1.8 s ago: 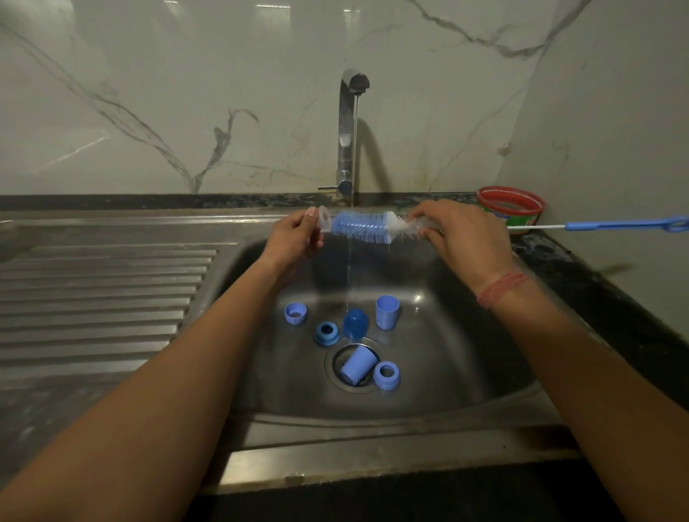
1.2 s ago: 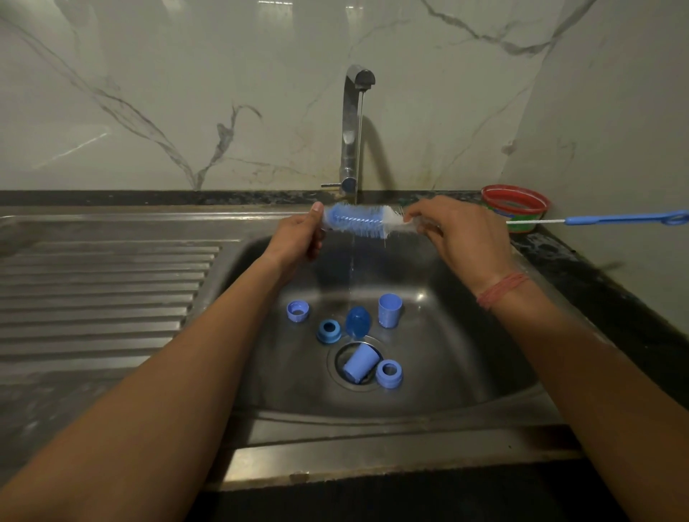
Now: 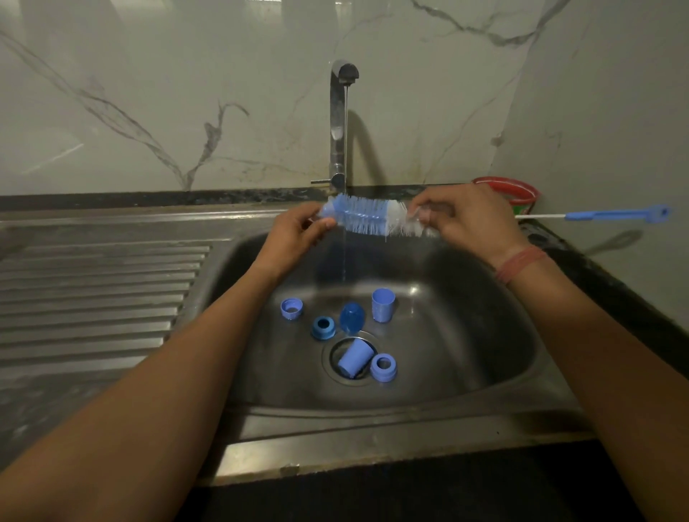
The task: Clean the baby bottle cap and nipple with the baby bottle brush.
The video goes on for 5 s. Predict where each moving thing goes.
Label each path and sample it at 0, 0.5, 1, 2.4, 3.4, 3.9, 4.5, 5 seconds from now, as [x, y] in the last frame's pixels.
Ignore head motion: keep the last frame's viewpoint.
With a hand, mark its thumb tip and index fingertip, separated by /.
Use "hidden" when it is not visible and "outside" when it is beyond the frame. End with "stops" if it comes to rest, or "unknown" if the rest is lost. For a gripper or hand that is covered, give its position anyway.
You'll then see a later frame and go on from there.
blue and white bottle brush: [388, 217] [386, 219] [384, 234] [387, 210] [363, 199] [359, 197] [372, 191] [409, 192]
clear silicone bottle nipple: [324, 212] [328, 210] [326, 213] [323, 207] [399, 261] [384, 241] [367, 217] [347, 219]
left hand: [329, 218]/[332, 216] [325, 208]/[331, 214] [330, 223]/[334, 214] [320, 205]/[333, 213] [403, 263]/[404, 258] [332, 207]/[336, 195] [375, 219]/[378, 215] [356, 231]/[349, 205]
right hand: [416, 215]/[409, 212] [416, 217]/[409, 209] [414, 235]/[405, 233] [417, 204]/[411, 200] [391, 212]/[384, 195] [390, 214]/[382, 196] [400, 207]/[398, 190] [433, 205]/[430, 191]

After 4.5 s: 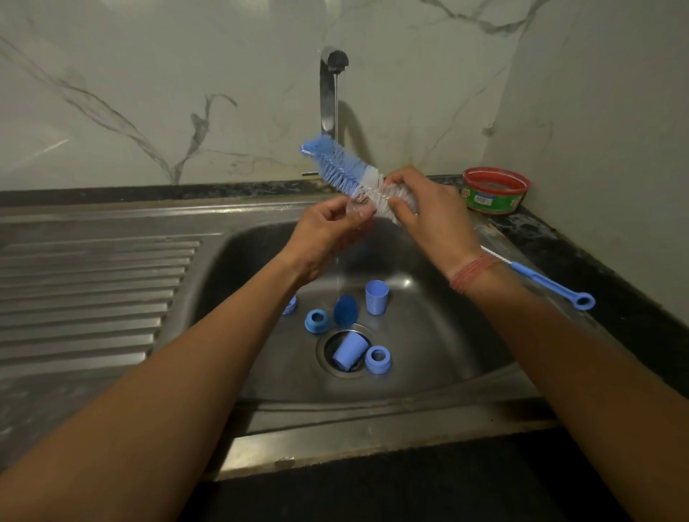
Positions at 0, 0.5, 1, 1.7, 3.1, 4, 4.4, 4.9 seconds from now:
blue and white bottle brush: [364, 182] [401, 183] [397, 182] [394, 189] [393, 190] [375, 214] [320, 280] [225, 270]
clear silicone bottle nipple: [358, 209] [338, 211] [334, 203] [331, 198] hidden [289, 310] [212, 252] outside
left hand: [367, 211]/[370, 206] [348, 223]/[341, 197] [341, 201]/[338, 206] [337, 195]/[341, 200] [346, 190]/[329, 206] [292, 298]/[305, 292] [214, 249]/[218, 239] outside
right hand: [392, 197]/[389, 181] [426, 195]/[422, 181] [423, 195]/[421, 179] [421, 200]/[419, 184] [418, 200]/[417, 183] [404, 219]/[397, 206] [356, 274]/[339, 261] [269, 284]/[242, 256]

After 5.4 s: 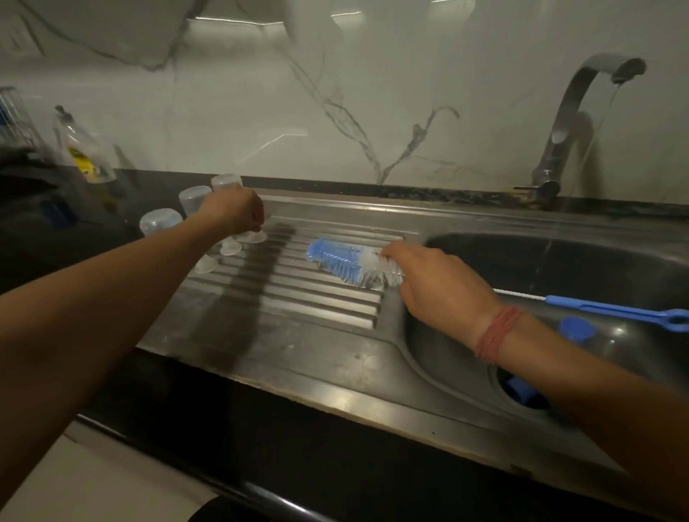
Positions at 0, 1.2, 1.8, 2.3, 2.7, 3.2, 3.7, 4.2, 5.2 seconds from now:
blue and white bottle brush: [364, 265] [533, 279] [626, 300] [633, 293] [619, 268] [608, 256] [597, 251] [591, 250] [577, 247]
teal blue bottle cap ring: [494, 341] [494, 341] [494, 341] [521, 312] [549, 243] [567, 244] [575, 242] [565, 236] [549, 230]
left hand: [257, 229]/[259, 223] [388, 213]/[385, 209] [510, 343]/[507, 324] [525, 316]/[516, 301] [549, 235]/[562, 242] [571, 224]/[571, 244] [577, 220]/[589, 239] [564, 209]/[577, 231] [551, 200]/[562, 226]
right hand: [404, 274]/[382, 250] [579, 288]/[566, 265] [669, 310]/[662, 294] [679, 302]/[670, 287] [675, 287]/[644, 259] [661, 267]/[631, 240] [622, 267]/[613, 240] [621, 268]/[612, 238] [614, 267]/[592, 238]

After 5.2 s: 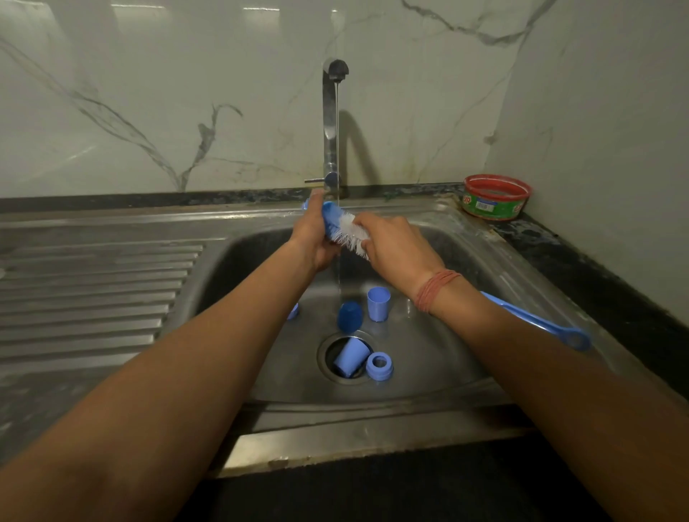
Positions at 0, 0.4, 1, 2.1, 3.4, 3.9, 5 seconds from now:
blue and white bottle brush: [344, 227] [344, 227] [354, 227] [356, 203] [344, 205] [373, 200] [339, 215]
teal blue bottle cap ring: [331, 216] [326, 211] [326, 208] [328, 209] [338, 218] [371, 224] [310, 209]
left hand: [325, 188]/[344, 211] [318, 186]/[337, 207] [317, 183]/[332, 202] [319, 185]/[343, 192] [309, 182]/[349, 190] [351, 192]/[386, 205] [289, 190]/[323, 193]
right hand: [372, 240]/[355, 217] [371, 237]/[356, 213] [381, 241]/[367, 227] [384, 222]/[373, 197] [361, 220]/[353, 198] [382, 218]/[378, 196] [359, 233]/[351, 208]

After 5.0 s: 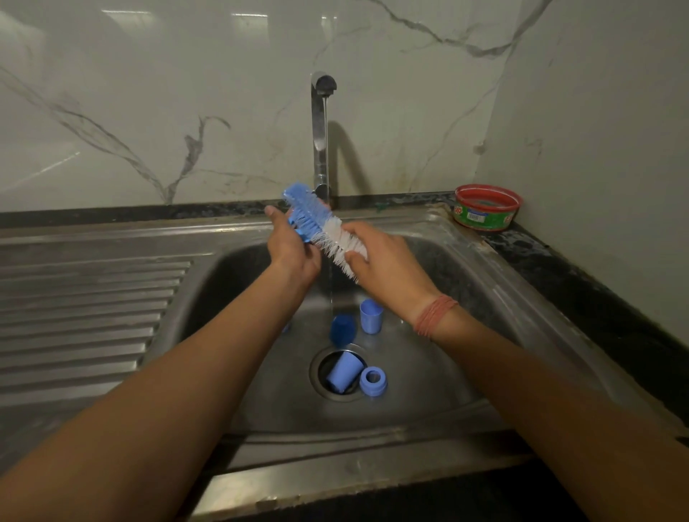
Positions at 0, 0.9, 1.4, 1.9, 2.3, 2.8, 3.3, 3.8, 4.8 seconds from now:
blue and white bottle brush: [329, 231] [337, 226] [349, 208] [329, 224] [359, 204] [352, 215] [327, 229] [357, 212] [329, 229]
teal blue bottle cap ring: [300, 224] [308, 221] [343, 229] [309, 224] [363, 229] [352, 233] [355, 234] [359, 235] [299, 218]
left hand: [278, 204]/[313, 206] [292, 201]/[316, 204] [340, 212]/[351, 208] [281, 196]/[313, 197] [330, 191]/[374, 202] [321, 197]/[365, 204] [285, 198]/[324, 210] [331, 202]/[374, 213] [274, 194]/[318, 195]
right hand: [350, 250]/[341, 224] [363, 247]/[349, 220] [364, 231]/[354, 215] [361, 245]/[340, 216] [372, 232]/[360, 215] [370, 232]/[358, 222] [341, 250]/[329, 228] [378, 235]/[364, 219] [350, 249]/[338, 223]

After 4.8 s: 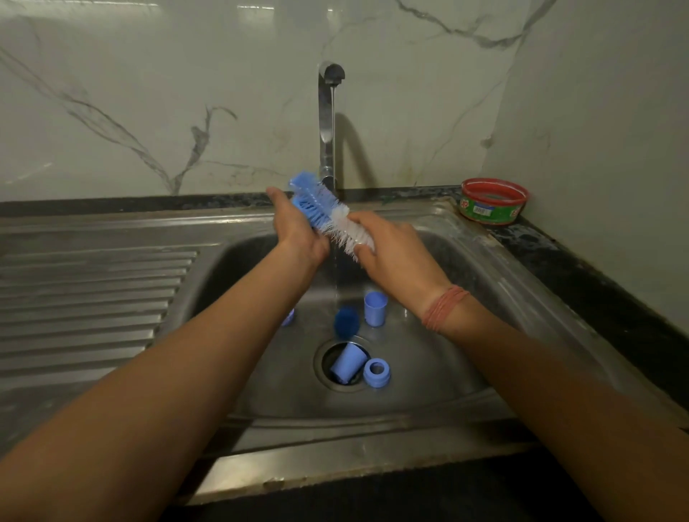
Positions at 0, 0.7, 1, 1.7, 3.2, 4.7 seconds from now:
blue and white bottle brush: [336, 220] [360, 203] [351, 209] [342, 215] [356, 214] [340, 216]
teal blue bottle cap ring: [305, 209] [346, 218] [324, 208] [310, 206] [340, 225] hidden
left hand: [281, 184]/[324, 187] [328, 184]/[347, 189] [311, 182]/[332, 188] [295, 183]/[318, 190] [326, 198]/[352, 203] [303, 186]/[342, 194]
right hand: [356, 240]/[344, 213] [377, 225]/[371, 201] [373, 235]/[359, 205] [377, 240]/[353, 210] [373, 233]/[359, 215] [360, 237]/[345, 211]

